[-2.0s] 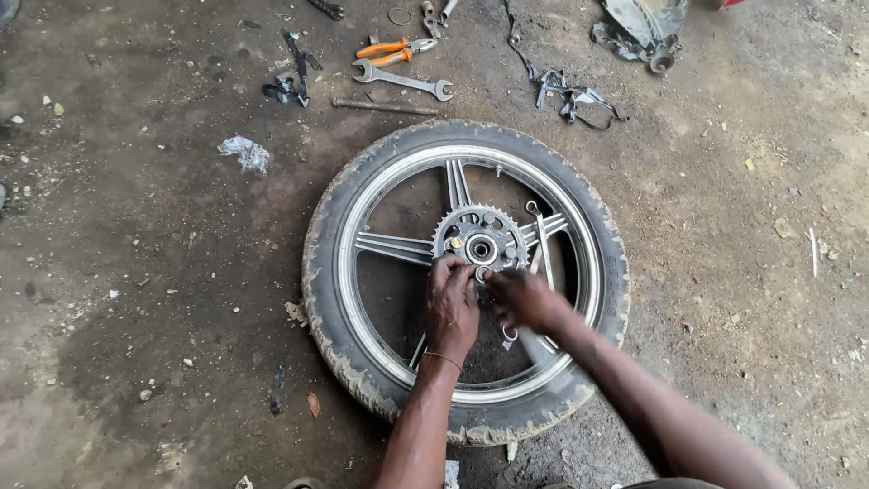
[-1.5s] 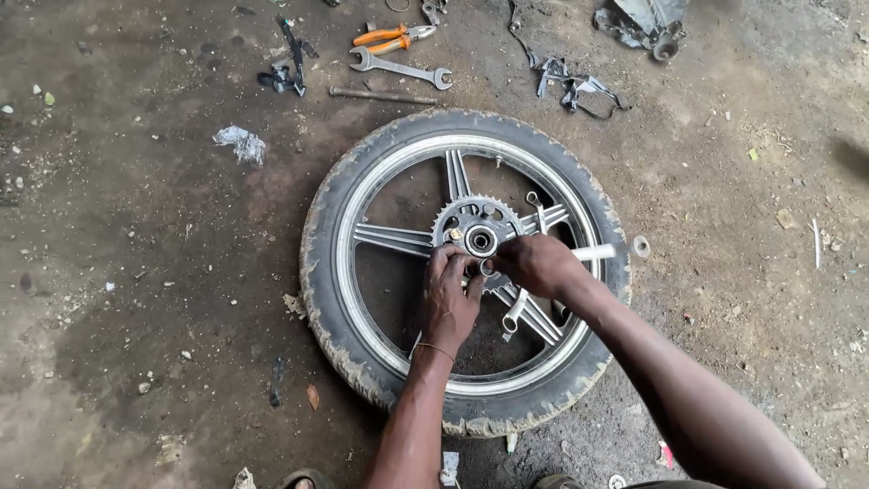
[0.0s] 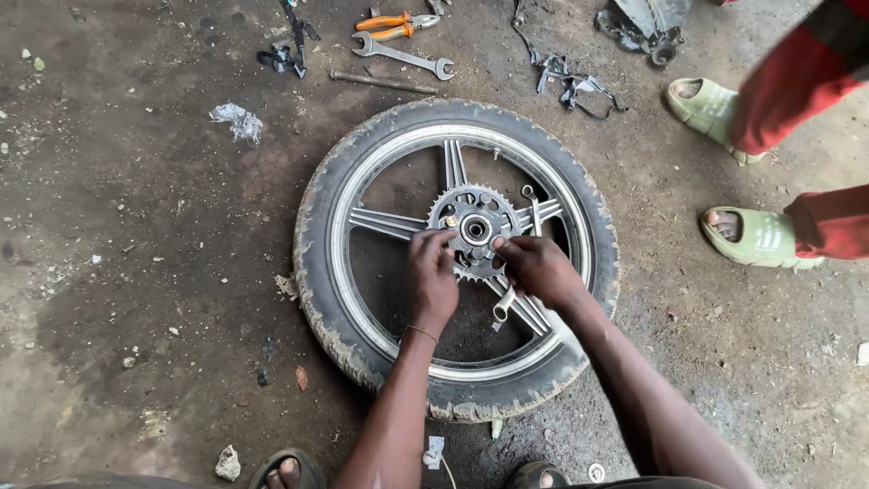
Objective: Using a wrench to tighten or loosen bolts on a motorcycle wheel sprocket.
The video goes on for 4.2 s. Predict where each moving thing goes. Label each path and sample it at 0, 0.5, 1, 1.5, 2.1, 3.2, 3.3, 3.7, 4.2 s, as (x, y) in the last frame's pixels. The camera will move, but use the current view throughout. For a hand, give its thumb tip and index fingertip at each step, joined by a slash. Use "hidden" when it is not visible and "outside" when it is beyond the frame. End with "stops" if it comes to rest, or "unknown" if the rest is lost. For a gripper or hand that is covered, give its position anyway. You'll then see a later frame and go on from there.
long silver double ring wrench: (543, 293) (550, 287) (563, 270) (484, 338) (550, 288) (501, 327) (548, 292) (555, 278) (565, 276)
left hand: (448, 247)/(458, 235) (472, 261)/(469, 253) (472, 257)/(472, 252) (466, 251)/(469, 249) (474, 259)/(472, 251) (467, 253)/(467, 249) (465, 259)/(468, 251) (469, 261)/(471, 252) (463, 255)/(472, 251)
right hand: (495, 242)/(497, 269) (481, 253)/(486, 271) (490, 263)/(498, 273) (483, 252)/(468, 277) (478, 253)/(480, 266) (502, 246)/(490, 261) (495, 245)/(494, 266) (485, 249)/(487, 262) (490, 258)/(500, 268)

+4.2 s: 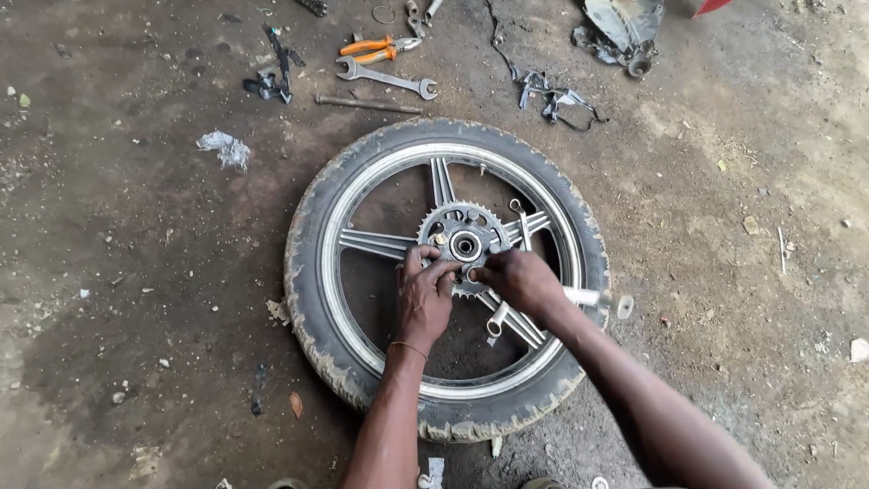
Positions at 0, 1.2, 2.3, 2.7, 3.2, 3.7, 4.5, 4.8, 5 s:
long silver double ring wrench: (551, 292) (543, 293) (510, 340) (533, 291) (486, 347) (541, 251) (537, 258) (508, 337) (492, 356)
left hand: (451, 276)/(459, 271) (447, 277)/(460, 272) (436, 264)/(427, 270) (451, 272)/(421, 245) (446, 271)/(416, 260) stops
right hand: (477, 277)/(487, 286) (470, 270)/(478, 283) (470, 262)/(466, 281) (475, 276)/(484, 289) (465, 266)/(458, 288) (476, 269)/(483, 279) (464, 273)/(474, 278) (459, 268)/(467, 288) (473, 273)/(460, 291)

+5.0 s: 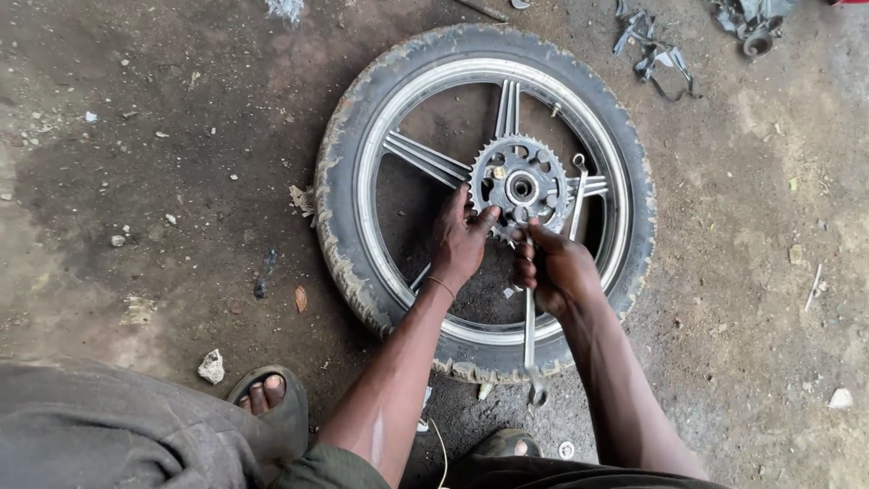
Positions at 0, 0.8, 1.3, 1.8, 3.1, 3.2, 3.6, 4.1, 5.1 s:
long silver double ring wrench: (530, 310) (527, 301) (611, 215) (495, 306) (593, 252) (582, 267) (501, 290) (477, 276) (500, 132)
left hand: (496, 207)/(467, 186) (496, 208)/(469, 187) (494, 208)/(468, 187) (496, 208)/(470, 186) (515, 210)/(521, 202) (515, 207)/(521, 201) (524, 205)/(520, 211) (509, 183)/(509, 184) (507, 219)/(504, 225)
right hand: (536, 219)/(516, 234) (523, 222)/(509, 241) (533, 221)/(533, 226) (507, 241)/(492, 251) (554, 228)/(564, 254) (549, 239)/(553, 266) (478, 311)/(497, 284) (436, 329)/(440, 309) (486, 73)/(471, 77)

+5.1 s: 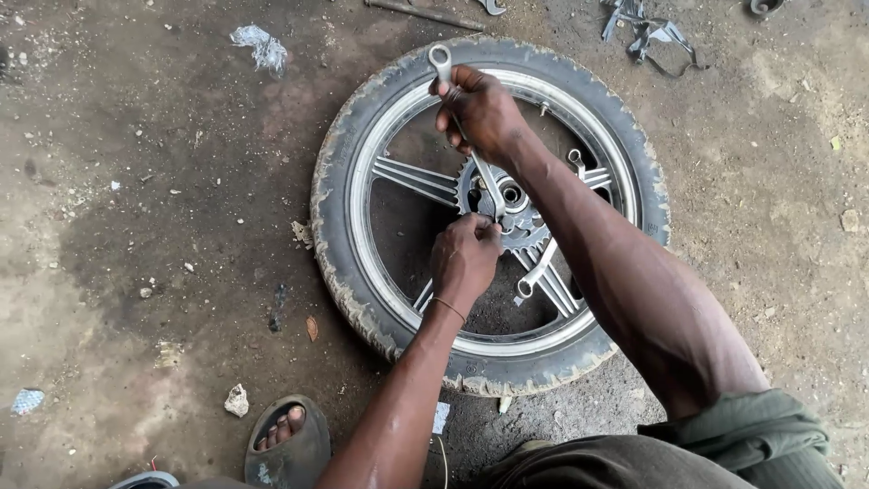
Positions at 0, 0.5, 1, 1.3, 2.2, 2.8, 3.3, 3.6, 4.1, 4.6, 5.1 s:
long silver double ring wrench: (471, 141) (441, 165) (589, 177) (589, 265) (441, 251) (567, 155) (554, 294) (466, 291) (507, 291) (613, 202) (608, 186)
left hand: (496, 226)/(495, 232) (500, 225)/(505, 231) (507, 210)/(497, 225) (508, 206)/(492, 226) (422, 192)/(431, 198) (464, 215)/(460, 223) (474, 216)/(460, 210) (474, 211)/(439, 241) (467, 211)/(462, 224) (453, 220)/(458, 246) (452, 222)/(461, 248)
right hand: (447, 87)/(432, 94) (397, 130)/(399, 147) (632, 130)/(641, 118) (634, 281)/(653, 277) (368, 283)/(376, 272) (615, 84)/(597, 75) (583, 345)/(593, 325) (448, 373)/(447, 378) (496, 280)/(498, 277) (571, 202)/(604, 227) (580, 203)/(586, 203)

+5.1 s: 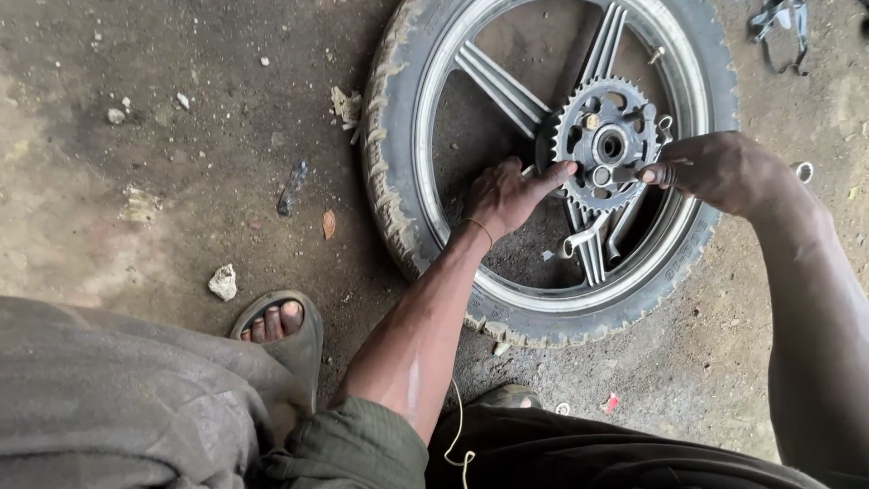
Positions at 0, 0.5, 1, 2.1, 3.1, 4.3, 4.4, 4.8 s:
long silver double ring wrench: (706, 174) (644, 236) (667, 241) (620, 273) (692, 228) (560, 243) (588, 277) (676, 244)
left hand: (569, 164)/(530, 189) (552, 176)/(521, 199) (541, 178)/(509, 199) (557, 177)/(518, 185) (573, 171)/(527, 177) (533, 156)/(521, 133) (513, 128)/(504, 116) (610, 183)/(604, 172)
right hand: (665, 181)/(671, 183) (612, 198)/(606, 209) (618, 177)/(616, 192) (617, 178)/(598, 213) (617, 188)/(610, 197) (476, 325)/(463, 305) (532, 372)/(514, 365) (752, 312)/(760, 272)

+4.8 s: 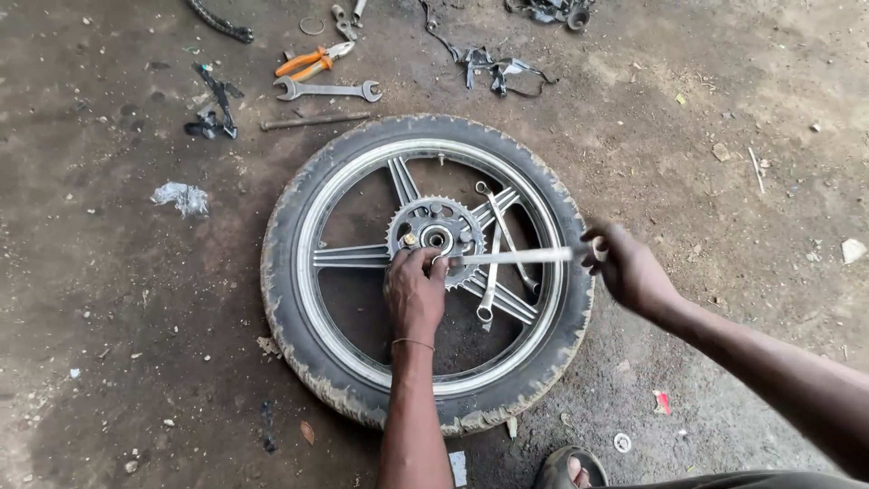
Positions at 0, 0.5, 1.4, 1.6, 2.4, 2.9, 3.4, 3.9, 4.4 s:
long silver double ring wrench: (521, 257) (376, 203) (475, 198) (464, 189) (474, 210) (495, 309) (473, 330) (467, 334) (492, 303)
left hand: (444, 257)/(439, 253) (330, 279)/(336, 278) (435, 267)/(438, 247) (447, 260)/(450, 245) (444, 265)/(442, 252) (415, 259)/(429, 244) (429, 268)/(430, 248) (427, 256)/(438, 247) (415, 258)/(435, 251)
right hand: (610, 259)/(585, 231) (363, 224)/(375, 202) (475, 214)/(478, 220) (477, 217)/(475, 193) (488, 204)/(471, 197) (496, 313)/(496, 318) (468, 324)/(470, 345) (464, 330)/(460, 343) (469, 295)/(479, 310)

